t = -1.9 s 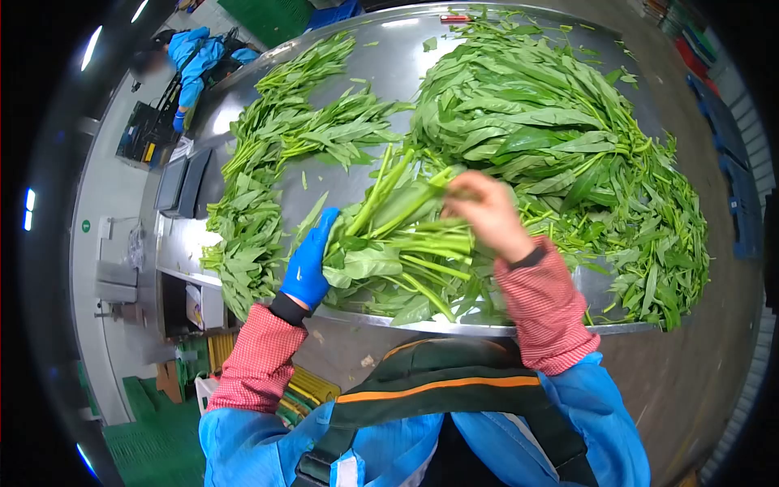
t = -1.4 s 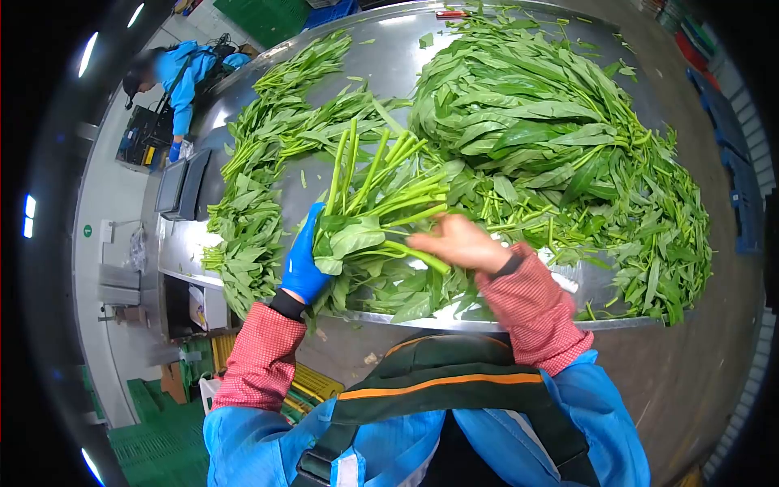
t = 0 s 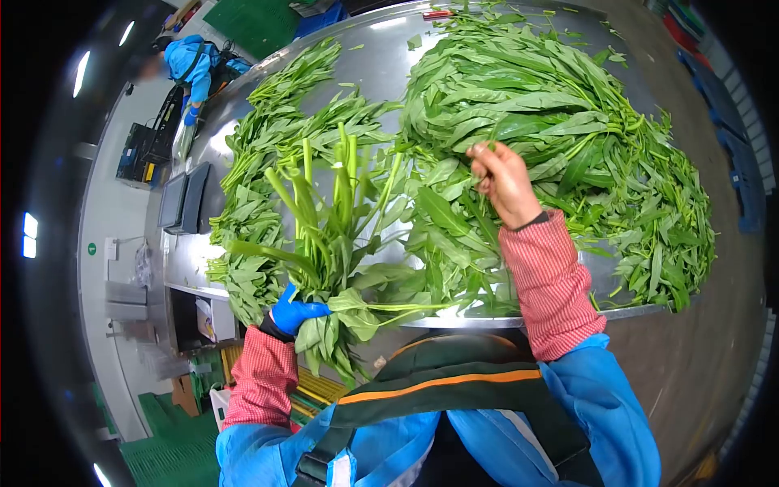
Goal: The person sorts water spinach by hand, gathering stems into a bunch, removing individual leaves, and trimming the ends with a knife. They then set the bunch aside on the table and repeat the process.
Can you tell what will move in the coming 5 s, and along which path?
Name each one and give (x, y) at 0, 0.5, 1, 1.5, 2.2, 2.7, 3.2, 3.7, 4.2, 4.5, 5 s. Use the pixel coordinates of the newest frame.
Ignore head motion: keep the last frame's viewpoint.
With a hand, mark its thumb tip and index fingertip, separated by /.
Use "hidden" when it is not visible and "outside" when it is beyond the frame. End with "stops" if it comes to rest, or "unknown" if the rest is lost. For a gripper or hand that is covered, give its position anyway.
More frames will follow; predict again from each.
bunch of water spinach: (326, 262) (347, 262) (292, 247) (310, 254) (290, 246) (371, 242) (347, 239) (360, 245) (359, 239) (359, 242) (301, 241)
left hand: (325, 311)/(322, 272) (335, 320)/(336, 271) (290, 299)/(313, 281) (301, 302)/(317, 283) (294, 289)/(307, 271) (315, 265)/(335, 219) (295, 263)/(304, 221) (303, 264)/(321, 224) (307, 257)/(319, 214) (318, 259)/(322, 216) (309, 267)/(305, 240)
right hand: (474, 146)/(468, 154) (445, 130)/(432, 136) (423, 231)/(426, 202) (475, 151)/(468, 153) (448, 233)/(458, 234) (402, 201)/(400, 185) (477, 195)/(488, 175) (426, 167)/(426, 173) (421, 223)/(421, 215) (430, 223)/(427, 211) (458, 234)/(468, 218)

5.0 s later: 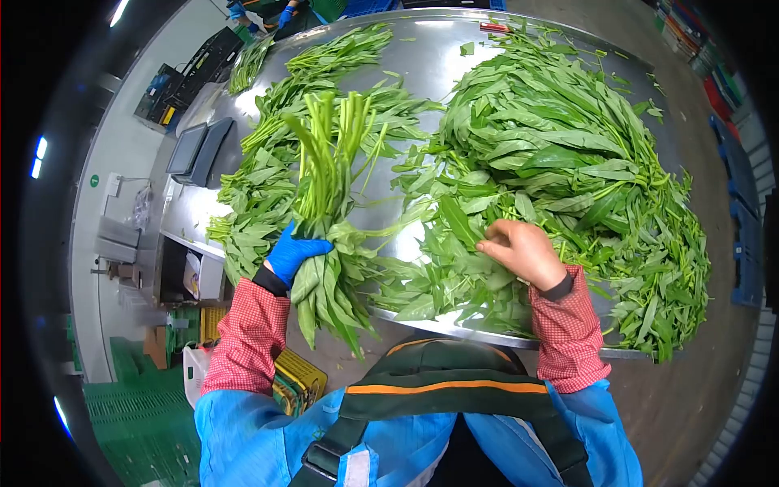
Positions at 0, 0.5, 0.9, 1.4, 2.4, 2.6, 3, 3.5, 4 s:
bunch of water spinach: (324, 219) (346, 238) (418, 237) (429, 253) (379, 170) (332, 131) (364, 226) (377, 222) (344, 164)
left hand: (328, 248)/(328, 219) (333, 274)/(345, 261) (393, 287)/(384, 233) (410, 299)/(402, 232) (345, 262)/(338, 233) (311, 223)/(355, 234) (346, 268)/(384, 270) (360, 291)/(382, 278) (316, 252)/(332, 252)
right hand: (483, 247)/(493, 234) (448, 232)/(401, 213) (475, 198)/(431, 174) (481, 183)/(444, 165) (420, 101)/(412, 78) (321, 204)/(308, 205) (392, 290)/(389, 269) (411, 271)/(400, 281) (419, 199)/(418, 198)

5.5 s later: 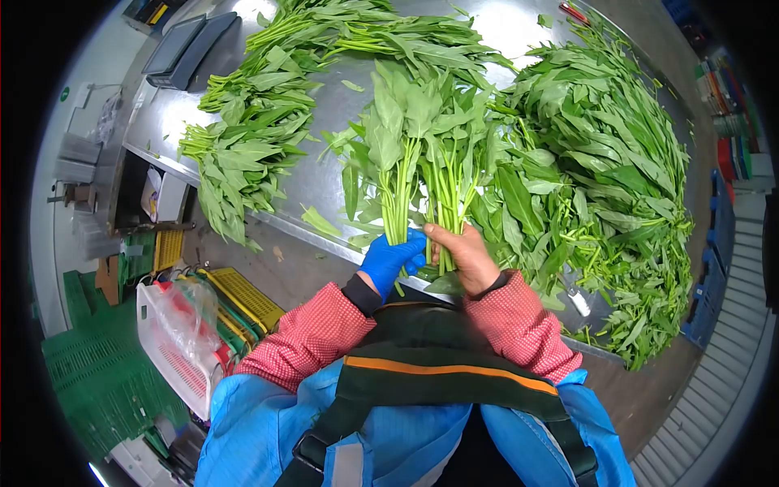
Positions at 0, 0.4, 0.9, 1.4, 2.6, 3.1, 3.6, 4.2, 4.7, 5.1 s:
bunch of water spinach: (426, 152) (428, 153) (429, 154) (411, 139) (432, 158) stops
long water spinach leaf: hidden hidden hidden hidden hidden hidden hidden (492, 173) (499, 182) (422, 249)
left hand: (421, 239)/(422, 240) (420, 219)/(424, 233) (431, 217)/(429, 226) (395, 201)/(403, 205) (446, 253)/(454, 232) (444, 254)/(457, 240) (435, 235)/(456, 234) (427, 241)/(442, 235) (448, 245)/(457, 230) (439, 245)/(450, 246)
right hand: (430, 229)/(430, 229) (439, 234)/(436, 235) (441, 234)/(439, 234) (462, 224)/(453, 232) (444, 212)/(466, 213) (429, 281)/(429, 281) (473, 213)/(483, 220) (475, 203)/(480, 212) (483, 211)/(485, 214) (445, 293)/(444, 290)

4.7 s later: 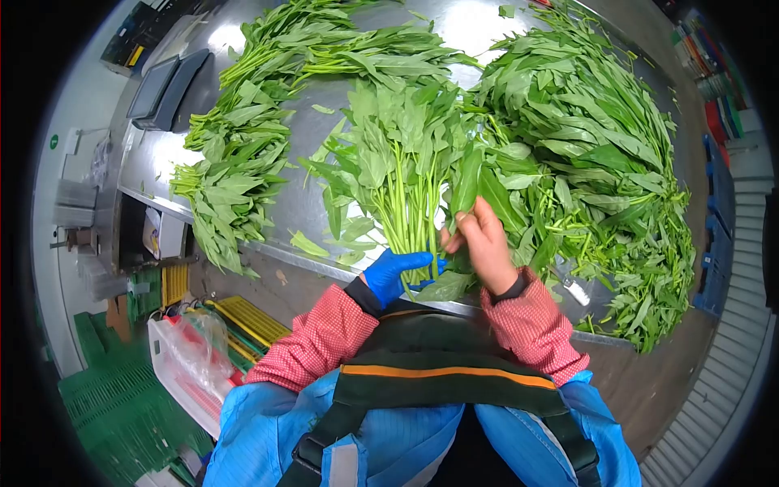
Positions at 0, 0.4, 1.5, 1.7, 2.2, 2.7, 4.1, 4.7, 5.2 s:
bunch of water spinach: (405, 170) (406, 170) (396, 183) (398, 173) (423, 169) (337, 159) (299, 100) (286, 45) (286, 45)
long water spinach leaf: (466, 185) (393, 262) hidden hidden hidden hidden hidden hidden hidden
left hand: (426, 254)/(435, 237) (419, 254)/(431, 254) (392, 257)/(416, 256) (397, 263)/(406, 265) (297, 208)/(307, 188) (224, 193)/(224, 170) (210, 75)/(219, 61) (208, 78)/(207, 76) (204, 75)/(200, 47)
right hand: (454, 216)/(457, 218) (420, 302)/(418, 300) (416, 252)/(417, 252) (405, 252)/(403, 250) (418, 226)/(408, 231) (477, 184)/(473, 184) (265, 124)/(265, 70) (291, 152)/(298, 130) (337, 161)/(345, 138)

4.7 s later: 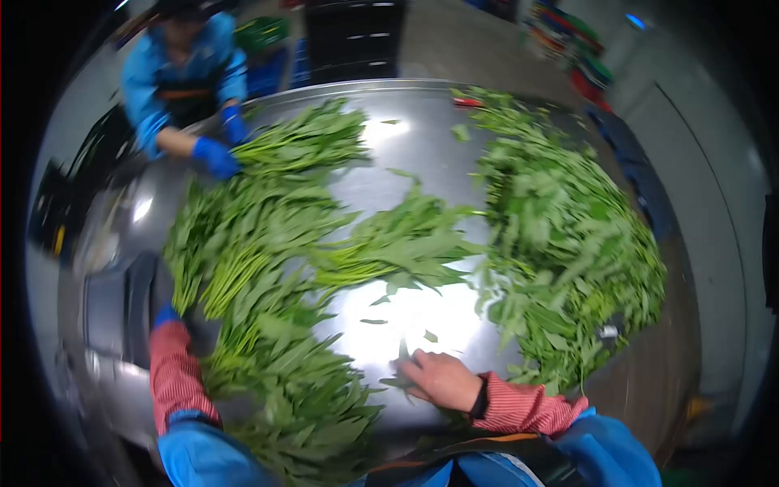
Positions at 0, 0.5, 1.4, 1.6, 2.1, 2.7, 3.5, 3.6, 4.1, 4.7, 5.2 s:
bunch of water spinach: hidden hidden (605, 206) (605, 206) (618, 180) (623, 187) (683, 185) (662, 210) (591, 276) (559, 345) (534, 350)
left hand: (174, 296)/(168, 291) (188, 309)/(163, 267) (578, 364)/(567, 344) (593, 351)/(590, 335) (590, 350)/(584, 336) (579, 363)/(574, 351) (583, 364)/(579, 351) (579, 362)/(577, 348) (622, 345)/(641, 325) (592, 358)/(605, 338) (572, 335)/(554, 325)
right hand: (413, 389)/(407, 366) (461, 374)/(461, 354) (637, 233)/(641, 211) (632, 229)/(630, 212) (645, 222)/(635, 221) (630, 244)/(627, 237) (678, 246)/(674, 238) (654, 266)/(647, 263) (627, 354)/(617, 349) (607, 377)/(591, 371) (611, 336)/(613, 331)

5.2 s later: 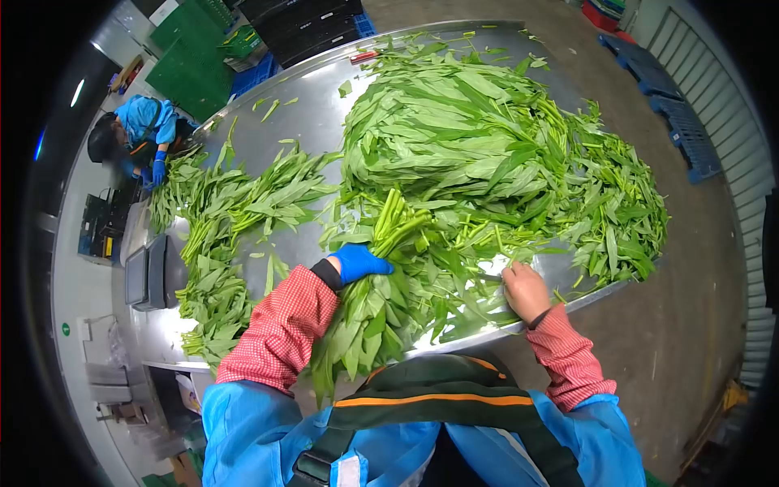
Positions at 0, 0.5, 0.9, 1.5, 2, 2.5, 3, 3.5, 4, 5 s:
bunch of water spinach: (371, 286) (392, 290) (386, 296) (392, 296) (306, 226) (347, 225) (364, 254) (377, 230) (352, 243) (306, 263)
knife with a pale handle: (497, 279) (424, 242) (437, 247) (470, 250) (514, 260) (511, 272) (507, 287) (507, 287) (507, 287) hidden
left hand: (389, 271)/(384, 259) (417, 271)/(422, 263) (408, 272)/(413, 262) (420, 278)/(418, 266) (390, 228)/(397, 199) (299, 180)/(314, 168) (349, 203)/(335, 181) (388, 294)/(334, 248) (312, 278)/(292, 236) (261, 303)/(256, 262)
right hand: (509, 286)/(510, 279) (445, 263)/(447, 245) (447, 278)/(446, 257) (483, 265)/(488, 263) (517, 272)/(521, 270) (436, 234)/(444, 176) (358, 270)/(351, 247) (367, 269)/(351, 258) (429, 210)/(398, 220) (473, 178)/(466, 188)

